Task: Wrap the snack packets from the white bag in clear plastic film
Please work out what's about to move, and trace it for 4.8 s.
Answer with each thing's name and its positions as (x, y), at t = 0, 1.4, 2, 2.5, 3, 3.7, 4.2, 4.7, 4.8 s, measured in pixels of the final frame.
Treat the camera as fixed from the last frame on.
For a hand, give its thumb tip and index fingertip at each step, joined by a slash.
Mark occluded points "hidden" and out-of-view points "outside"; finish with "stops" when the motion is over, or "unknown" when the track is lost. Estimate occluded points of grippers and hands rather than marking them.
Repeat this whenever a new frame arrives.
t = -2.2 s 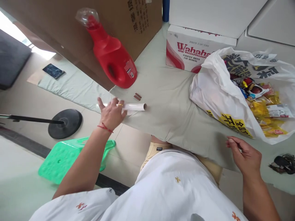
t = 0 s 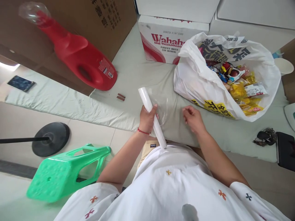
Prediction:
roll of clear plastic film: (153, 118) (165, 124) (172, 127) (164, 117) (149, 125) (146, 119) (156, 122) (154, 122) (149, 122)
sheet of clear plastic film: (162, 112) (177, 126) (184, 126) (191, 111) (176, 119) (181, 121) (191, 124) (192, 127) (187, 126)
left hand: (159, 103)/(151, 107) (167, 103)/(162, 109) (170, 118)/(173, 114) (168, 119)/(166, 114) (158, 121)/(153, 116) (154, 118)/(145, 115) (165, 107)/(166, 98) (161, 108)/(162, 100) (157, 108)/(158, 101)
right hand: (178, 110)/(179, 115) (179, 117)/(183, 109) (182, 106)/(184, 113) (215, 96)/(213, 104) (200, 110)/(199, 115) (210, 113)/(208, 117) (225, 121)/(223, 125) (226, 127)/(224, 129) (221, 125)/(220, 127)

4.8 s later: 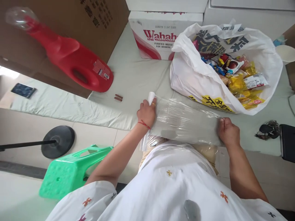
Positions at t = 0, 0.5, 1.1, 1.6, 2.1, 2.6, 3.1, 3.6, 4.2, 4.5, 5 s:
roll of clear plastic film: (147, 120) (149, 119) (127, 115) (124, 114) stops
sheet of clear plastic film: (186, 123) (190, 125) (213, 138) (217, 136) (183, 119) (179, 118) (184, 120) (186, 123) (183, 120) stops
yellow snack packet: hidden hidden hidden hidden hidden hidden hidden (238, 84) (236, 79) (229, 91) (250, 88)
small orange-brown snack packet: hidden hidden hidden hidden hidden hidden hidden hidden hidden (219, 80) (232, 98)
left hand: (154, 106)/(156, 99) (154, 106)/(156, 98) (140, 100)/(137, 89) (197, 122)/(191, 126) (168, 99)/(166, 102) (164, 101)/(163, 104) (164, 100)/(162, 103) (181, 116)/(180, 109) (180, 112)/(178, 102) (180, 112)/(178, 102) (178, 109)/(178, 101)
right hand: (221, 120)/(221, 122) (224, 133)/(222, 135) (243, 122)/(241, 124) (251, 126)/(246, 128) (215, 114)/(212, 116) (187, 133)/(190, 126) (192, 150)/(188, 148) (198, 116)/(196, 108) (227, 80)/(235, 73) (228, 97)/(226, 80) (225, 108)/(233, 75)

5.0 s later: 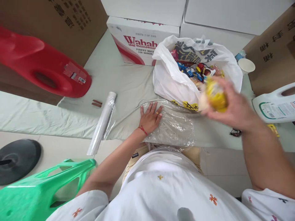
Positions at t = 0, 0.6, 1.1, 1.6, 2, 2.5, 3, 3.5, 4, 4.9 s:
sheet of clear plastic film: (170, 124) (170, 124) (170, 124) (170, 124) (170, 124) (166, 123) (169, 126) (168, 128) (164, 126) (164, 124)
yellow snack packet: (216, 95) (165, 112) stops
small orange-brown snack packet: (204, 103) (166, 123) (161, 124) stops
white printed snack packet: (224, 88) (224, 88) (212, 91) (213, 106) (162, 125) (161, 124) (164, 127) (163, 127) (171, 123) (168, 124)
left hand: (161, 114)/(162, 106) (152, 109)/(158, 103) (159, 114)/(162, 108) (160, 117)/(163, 110) (152, 111)/(157, 107) (159, 103)/(159, 105) (162, 121)/(164, 119) (161, 116)/(163, 114) (162, 108)/(161, 110) (160, 106)/(161, 109)
right hand: (199, 113)/(203, 83) (165, 117)/(160, 109) (210, 92)/(205, 85) (207, 112)/(207, 97) (164, 134)/(159, 123) (164, 132)/(156, 126) (163, 132)/(158, 124) (164, 132)/(161, 122) (170, 129)/(169, 118) (167, 128)/(169, 121)

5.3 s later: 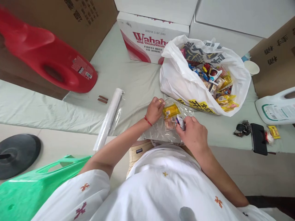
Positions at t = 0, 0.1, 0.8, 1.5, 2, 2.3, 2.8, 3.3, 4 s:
sheet of clear plastic film: (168, 123) (168, 124) (170, 122) (174, 121) (172, 120) (172, 120) (173, 117) (171, 123) (167, 127)
yellow snack packet: (171, 111) (171, 111) (167, 109) (218, 73) (211, 87) stops
white printed snack packet: (180, 123) (171, 117) (171, 124) (171, 124) (172, 126) (167, 118) (170, 118) (172, 121) (173, 125)
left hand: (164, 102)/(164, 106) (163, 102)/(164, 106) (160, 102)/(161, 105) (158, 99)/(158, 104) (158, 99)/(159, 103) (157, 99)/(158, 103) (155, 99)/(156, 102) (151, 104)/(150, 108) (150, 123)/(148, 126)
right hand: (176, 123)/(181, 124) (168, 122)/(174, 120) (170, 112)/(164, 107) (212, 77)/(218, 75) (173, 128)/(175, 120) (169, 116)/(172, 113) (171, 129)/(181, 120) (180, 147)/(174, 146) (172, 133)/(176, 120)

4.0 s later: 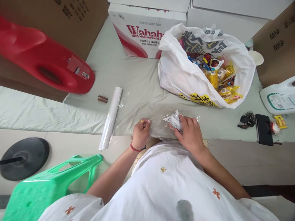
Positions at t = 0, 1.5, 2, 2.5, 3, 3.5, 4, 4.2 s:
sheet of clear plastic film: (168, 123) (178, 125) (178, 124) (177, 121) (175, 123) (179, 123) stops
white printed snack packet: (174, 120) (183, 125) (183, 124) (181, 126) (179, 122) (183, 125) stops
left hand: (152, 120)/(149, 123) (181, 130)/(185, 131) (180, 129)/(187, 127) (177, 120)/(179, 117) (159, 115)/(161, 114) (184, 128)/(184, 129) (177, 128)/(185, 133) (178, 127)/(184, 132)
right hand: (174, 128)/(177, 115) (191, 129)/(191, 133) (179, 110)/(185, 115) (177, 102)/(176, 104) (165, 125)/(163, 121) (201, 126)/(201, 120) (208, 139)/(208, 136) (193, 140)/(191, 133)

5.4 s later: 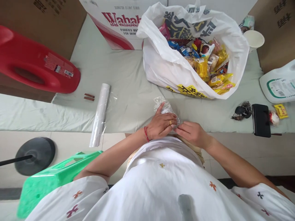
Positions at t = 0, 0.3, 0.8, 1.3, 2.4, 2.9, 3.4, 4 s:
roll of clear plastic film: (100, 114) (100, 114) (100, 114) (100, 114) (100, 114) (100, 114) (100, 114) (113, 114)
sheet of clear plastic film: (166, 114) (164, 113) (162, 109) (162, 110) (162, 115) hidden hidden hidden
left hand: (173, 126)/(180, 124) (170, 126)/(176, 114) (167, 119)/(172, 109) (168, 117)/(152, 99) (168, 125)/(165, 103) (156, 120)/(159, 114) (80, 121)/(81, 124) (116, 119)/(116, 122)
right hand: (177, 132)/(173, 133) (164, 120)/(168, 119) (168, 120)/(173, 118) (158, 102)/(162, 102) (168, 122)/(160, 114) unknown

